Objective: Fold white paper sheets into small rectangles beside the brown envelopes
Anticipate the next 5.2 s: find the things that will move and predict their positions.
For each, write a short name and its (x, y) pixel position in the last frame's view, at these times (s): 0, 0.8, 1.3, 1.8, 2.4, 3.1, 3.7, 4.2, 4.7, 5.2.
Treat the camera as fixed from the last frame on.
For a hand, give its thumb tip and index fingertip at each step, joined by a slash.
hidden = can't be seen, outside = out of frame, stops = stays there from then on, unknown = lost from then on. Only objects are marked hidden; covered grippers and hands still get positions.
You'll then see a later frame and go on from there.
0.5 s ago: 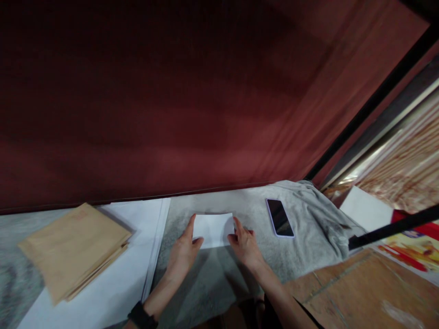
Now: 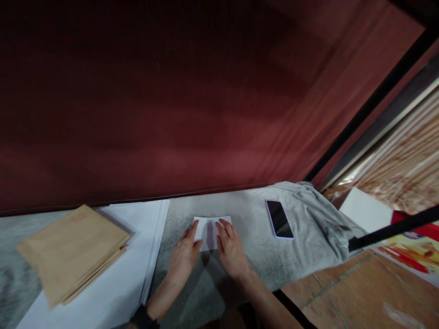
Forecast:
left hand: (196, 241)/(197, 223) (192, 242)/(198, 230) (220, 251)/(216, 231) (218, 250)/(216, 231) (224, 246)/(220, 230) (205, 229)/(202, 224) (189, 248)/(194, 237) (202, 247)/(204, 236) (216, 250)/(208, 229) (218, 253)/(208, 231)
right hand: (221, 238)/(215, 223) (222, 236)/(224, 220) (229, 234)/(229, 220) (235, 230)/(231, 226) (229, 228)/(229, 229) (235, 226)/(232, 224) (228, 226)/(222, 216) (202, 255)/(203, 235) (221, 242)/(221, 225) (234, 234)/(232, 233)

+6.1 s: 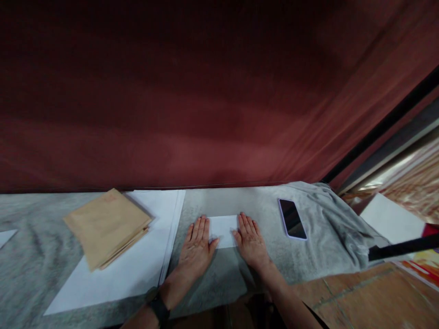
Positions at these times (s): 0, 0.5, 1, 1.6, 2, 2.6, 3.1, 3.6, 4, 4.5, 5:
left hand: (215, 240)/(208, 221) (229, 261)/(231, 237) (220, 257)/(219, 233) (204, 248)/(213, 237) (213, 224)/(210, 226) (207, 224)/(212, 209) (219, 241)/(221, 222) (219, 240)/(211, 221) (228, 253)/(228, 231) (227, 256)/(230, 234) (230, 263)/(234, 242)
right hand: (236, 233)/(239, 217) (231, 237)/(230, 222) (230, 242)/(232, 223) (231, 246)/(232, 226) (239, 227)/(237, 231) (243, 221)/(241, 215) (224, 237)/(225, 221) (235, 238)/(239, 220) (238, 236)/(240, 219) (227, 243)/(228, 224) (235, 241)/(238, 223)

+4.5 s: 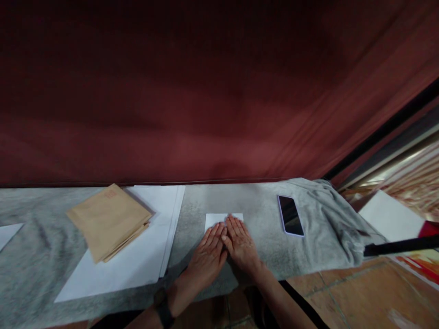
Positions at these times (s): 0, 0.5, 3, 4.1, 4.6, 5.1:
right hand: (224, 238)/(226, 221) (232, 236)/(236, 219) (241, 228)/(239, 232) (227, 233)/(228, 219) (229, 235)/(234, 218) (233, 235)/(236, 219)

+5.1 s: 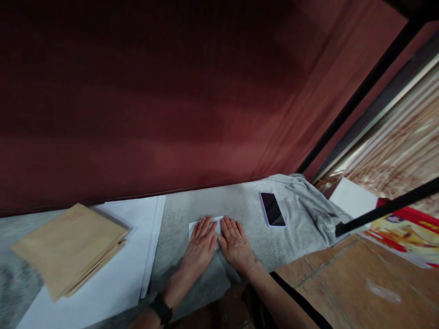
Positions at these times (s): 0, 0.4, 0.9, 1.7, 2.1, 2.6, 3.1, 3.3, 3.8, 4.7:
left hand: (212, 236)/(214, 223) (215, 242)/(218, 226) (221, 242)/(226, 226) (216, 238)/(217, 220) (203, 240)/(200, 223) (213, 250)/(213, 230) (206, 250)/(203, 229) (202, 250)/(204, 230) (199, 237)/(199, 222) (201, 225)/(199, 228)
right hand: (220, 238)/(221, 222) (225, 242)/(224, 226) (230, 256)/(224, 237) (235, 249)/(226, 241) (233, 243)/(225, 239) (212, 243)/(211, 227) (219, 245)/(221, 224) (209, 269)/(208, 241) (217, 257)/(209, 246) (196, 270)/(205, 234)

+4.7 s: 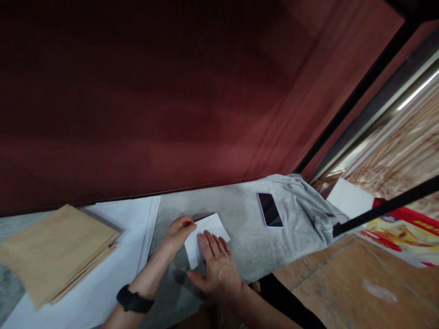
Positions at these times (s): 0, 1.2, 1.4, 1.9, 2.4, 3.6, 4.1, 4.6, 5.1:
right hand: (190, 274)/(200, 236) (224, 228)/(223, 232) (226, 232)/(226, 236) (226, 230)/(228, 230) (207, 244)/(210, 227) (212, 242)/(222, 222) (203, 248)/(204, 229) (199, 251)/(202, 232) (198, 252)/(201, 232)

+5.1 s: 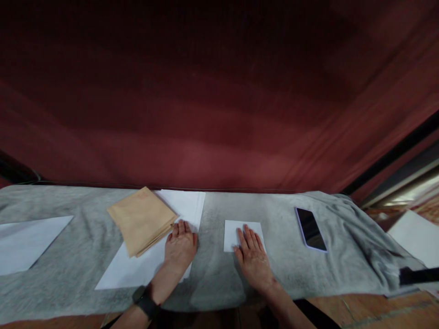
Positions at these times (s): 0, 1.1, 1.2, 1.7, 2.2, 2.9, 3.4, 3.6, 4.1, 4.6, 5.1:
folded white paper sheet: (244, 237) (243, 234) (243, 234) (243, 234) (242, 235) (247, 237) (256, 225) (252, 230) (239, 237) stops
left hand: (190, 234)/(185, 224) (237, 246)/(235, 226) (236, 244)/(233, 226) (234, 241)/(234, 224) (229, 227)/(231, 218) (236, 224)/(233, 226) (243, 225)/(242, 219) (242, 224)/(238, 226) (229, 225)/(231, 223) (248, 247)/(250, 233) (241, 248)/(247, 230)
right hand: (236, 248)/(238, 231) (252, 245)/(255, 229) (253, 245)/(256, 228) (246, 246)/(249, 228) (248, 246)/(252, 229) (236, 258)/(236, 233) (270, 226)/(259, 218) (271, 226)/(266, 224) (260, 239)/(259, 244) (260, 239)/(258, 243) (242, 245)/(245, 229)

